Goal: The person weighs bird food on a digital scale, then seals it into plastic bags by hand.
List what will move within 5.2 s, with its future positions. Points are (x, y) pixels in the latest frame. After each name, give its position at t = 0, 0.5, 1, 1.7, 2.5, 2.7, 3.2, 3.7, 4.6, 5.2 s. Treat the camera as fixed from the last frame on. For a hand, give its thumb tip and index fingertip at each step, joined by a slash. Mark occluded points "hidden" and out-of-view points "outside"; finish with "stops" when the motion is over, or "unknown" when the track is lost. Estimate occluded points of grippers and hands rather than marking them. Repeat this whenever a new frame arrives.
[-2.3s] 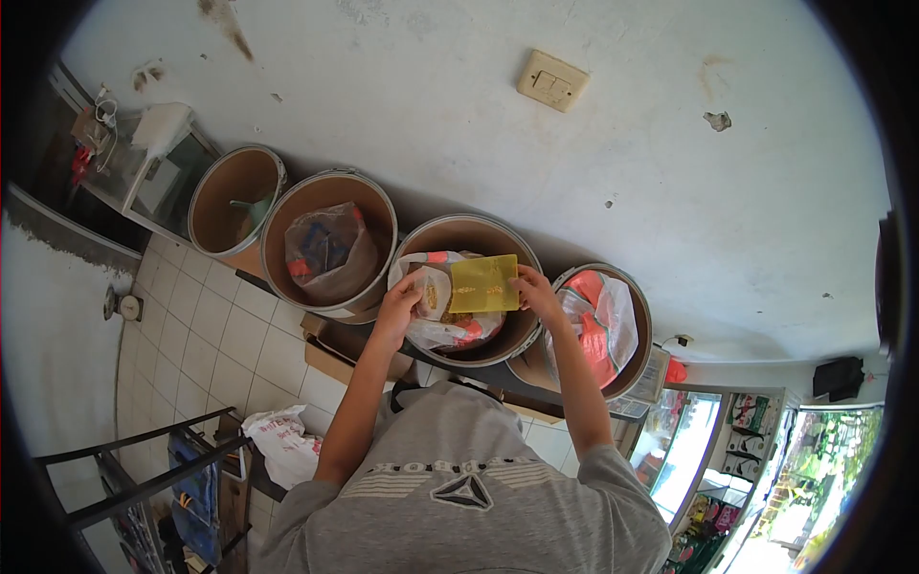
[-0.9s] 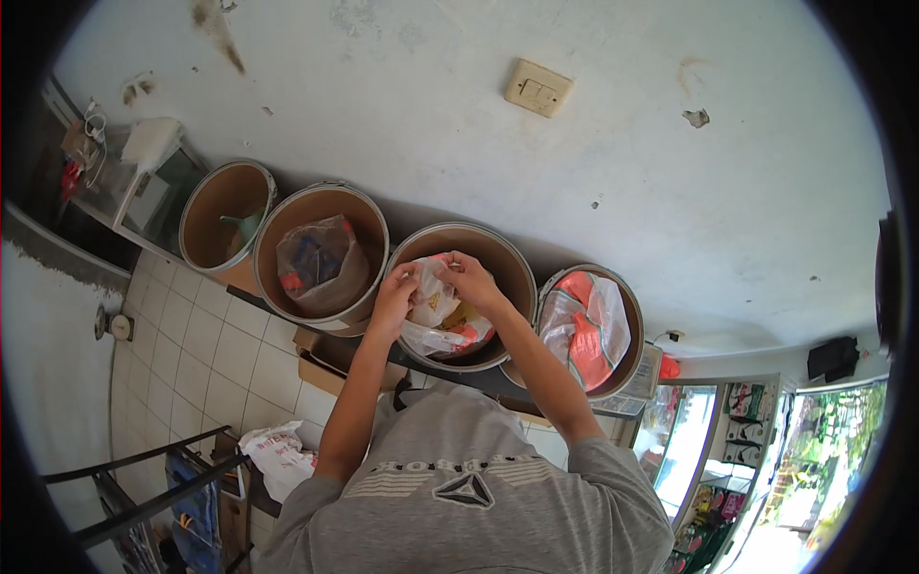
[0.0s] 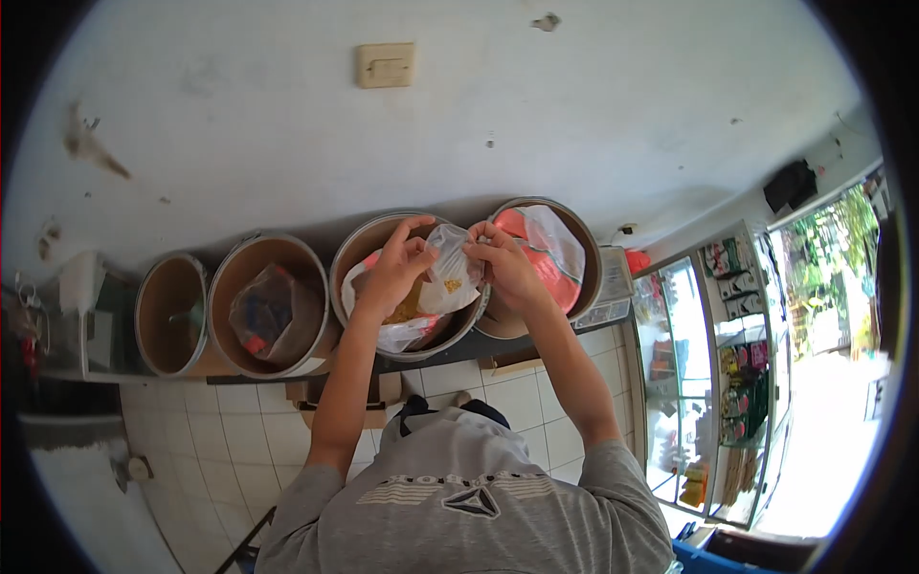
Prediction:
clear plastic bag of bird food: (449, 273) (632, 346) (667, 401) (681, 373) (656, 290) (651, 276) (630, 266) (636, 255) (645, 255) (639, 264)
left hand: (437, 252)/(434, 225) (629, 333)/(637, 323) (670, 377)/(674, 375) (687, 361)/(689, 358) (649, 279)/(649, 275) (644, 267)/(644, 261) (628, 260)/(625, 251) (633, 264)/(626, 240) (636, 256)/(636, 255) (628, 272)/(629, 250)
right hand: (467, 246)/(473, 243) (651, 334)/(656, 334) (682, 407)/(684, 401) (694, 379)/(697, 380) (668, 294)/(663, 292) (661, 282)/(656, 278) (638, 266)/(635, 264) (645, 262)/(642, 256) (658, 262)/(658, 261) (652, 274)/(651, 258)

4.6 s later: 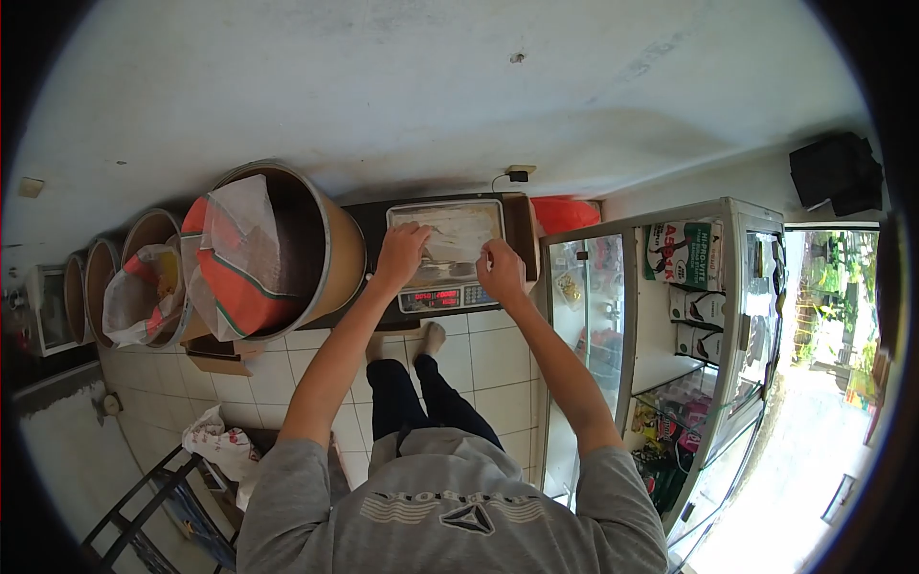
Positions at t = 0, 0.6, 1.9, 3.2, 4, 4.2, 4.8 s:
clear plastic bag of bird food: (452, 240) (451, 251) (278, 385) (131, 367) (109, 316) (116, 308) (129, 302)
left hand: (427, 241)/(426, 239) (428, 262)/(428, 225) (327, 415)/(317, 350) (165, 375)/(174, 351) (121, 328)/(137, 310) (123, 323)/(137, 308) (127, 314)/(138, 302)
right hand: (485, 254)/(487, 251) (481, 269)/(488, 239) (258, 426)/(260, 423) (72, 345)/(80, 346) (73, 283)/(80, 283) (84, 269)/(93, 267) (104, 268)/(113, 266)

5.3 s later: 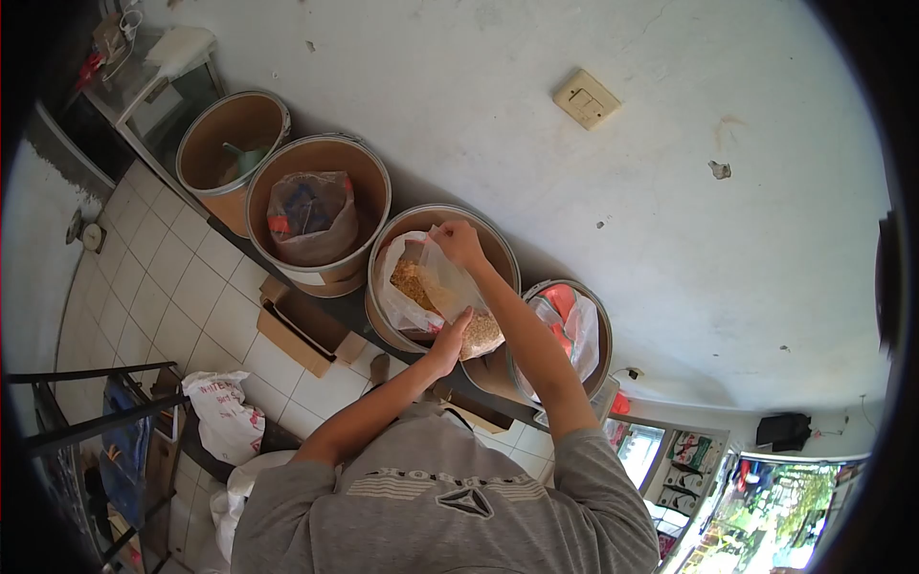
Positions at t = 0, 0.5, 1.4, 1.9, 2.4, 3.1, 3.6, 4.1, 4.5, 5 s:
clear plastic bag of bird food: (459, 297) (459, 300) (585, 394) (632, 492) (639, 500) (647, 448) (637, 416) (625, 413) stops
left hand: (468, 310)/(477, 309) (469, 312)/(476, 310) (564, 405)/(560, 395) (627, 483)/(623, 473) (649, 485)/(647, 479) (650, 437)/(650, 433) (634, 410)/(632, 408) (612, 411)/(614, 401) (616, 414)/(621, 402) (616, 415)/(621, 409)
right hand: (432, 233)/(438, 237) (429, 244)/(437, 243) (645, 393)/(638, 391) (661, 500)/(656, 497) (657, 508)/(654, 506) (655, 454)/(655, 453) (641, 424)/(641, 424) (627, 423)/(632, 414) (628, 425)/(634, 416) (628, 425)/(629, 423)

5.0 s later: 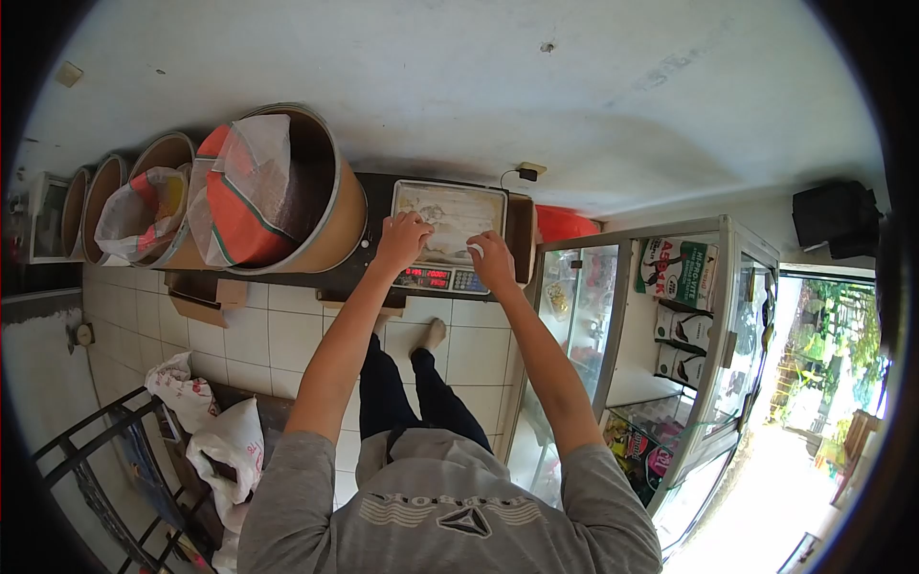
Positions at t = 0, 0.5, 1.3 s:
right hand: (471, 251)/(471, 245) (475, 250)/(468, 242) (473, 236)/(468, 222)

